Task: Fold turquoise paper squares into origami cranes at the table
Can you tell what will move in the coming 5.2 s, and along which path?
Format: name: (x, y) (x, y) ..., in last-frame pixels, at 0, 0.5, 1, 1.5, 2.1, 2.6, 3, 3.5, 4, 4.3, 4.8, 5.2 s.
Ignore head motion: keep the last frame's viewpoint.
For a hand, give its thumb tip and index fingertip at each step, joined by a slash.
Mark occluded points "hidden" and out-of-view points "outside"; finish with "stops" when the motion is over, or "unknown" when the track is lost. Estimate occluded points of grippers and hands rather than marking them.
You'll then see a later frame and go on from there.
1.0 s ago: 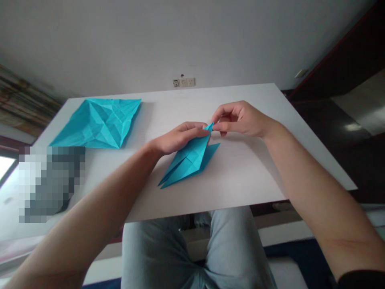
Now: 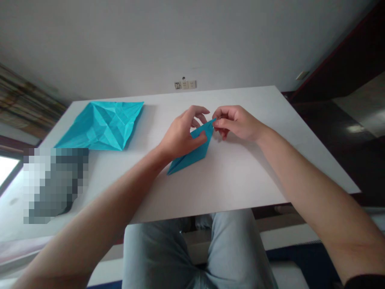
partly folded turquoise paper crane: (194, 149) (204, 129) (199, 140) (201, 145) (200, 145) (202, 145) (201, 143) (200, 140) (199, 138) (202, 135) (207, 134) (208, 134)
left hand: (205, 133)/(208, 115) (210, 132)/(205, 122) (200, 133)/(203, 128) (206, 134)/(201, 129) (221, 129)/(205, 128) (217, 123)/(203, 130) (211, 120)/(200, 119) (209, 122)/(208, 122) (204, 123)/(205, 121) (200, 126)/(203, 117) (207, 146)/(209, 139) (208, 144)/(209, 140)
right hand: (206, 127)/(216, 125) (209, 117)/(218, 115) (207, 133)/(212, 120) (204, 135)/(212, 125) (205, 138)/(214, 128) (204, 134)/(215, 129) (208, 127)/(216, 123) (209, 123)/(217, 119) (213, 119)/(217, 115) (219, 116)/(225, 113) (212, 115)/(216, 118) (212, 131)/(215, 126)

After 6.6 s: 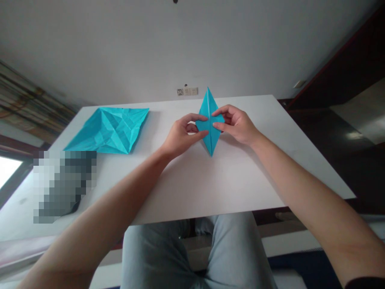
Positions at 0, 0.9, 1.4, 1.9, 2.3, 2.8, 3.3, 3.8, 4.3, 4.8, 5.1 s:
partly folded turquoise paper crane: (210, 122) (203, 143) (205, 142) (210, 141) (211, 145) stops
left hand: (208, 133)/(206, 122) (201, 137)/(203, 132) (209, 149)/(203, 146) (205, 143)/(203, 136) (205, 145)/(208, 137) (204, 143)/(208, 140) (207, 147)/(209, 140) (205, 144)/(204, 135) (205, 145)/(203, 137) (206, 145)/(202, 139) (205, 145)/(202, 140)
right hand: (211, 126)/(213, 117) (215, 149)/(208, 142) (209, 146)/(209, 144) (209, 143)/(207, 133) (208, 139)/(211, 137) (210, 141)/(209, 136) (211, 142)/(212, 135) (210, 143)/(210, 135) (209, 146)/(207, 134) (208, 146)/(210, 135) (208, 146)/(213, 141)

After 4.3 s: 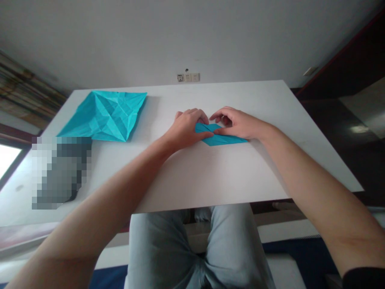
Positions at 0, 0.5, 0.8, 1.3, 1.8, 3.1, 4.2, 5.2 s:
partly folded turquoise paper crane: (215, 136) (215, 136) (214, 135) (212, 127) (213, 131) (212, 133) (214, 120) (212, 127)
left hand: (208, 134)/(206, 125) (209, 134)/(204, 128) (208, 134)/(205, 129) (207, 130)/(202, 126) (206, 131)/(207, 127) (209, 138)/(200, 125) (199, 119)/(207, 120) (207, 129)/(208, 126)
right hand: (213, 135)/(210, 123) (211, 135)/(214, 124) (211, 135)/(217, 130) (211, 129)/(215, 123) (209, 132)/(213, 127) (215, 140)/(216, 125) (217, 120)/(217, 120) (212, 134)/(215, 128)

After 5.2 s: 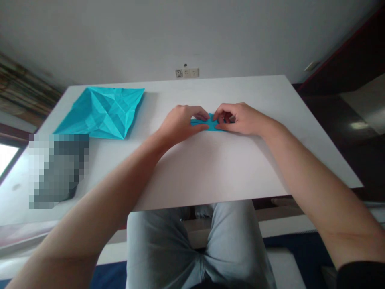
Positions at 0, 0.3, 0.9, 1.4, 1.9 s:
right hand: (212, 131)/(215, 124) (211, 131)/(214, 119) (211, 130)/(210, 115) (212, 131)/(213, 125) (211, 131)/(213, 126)

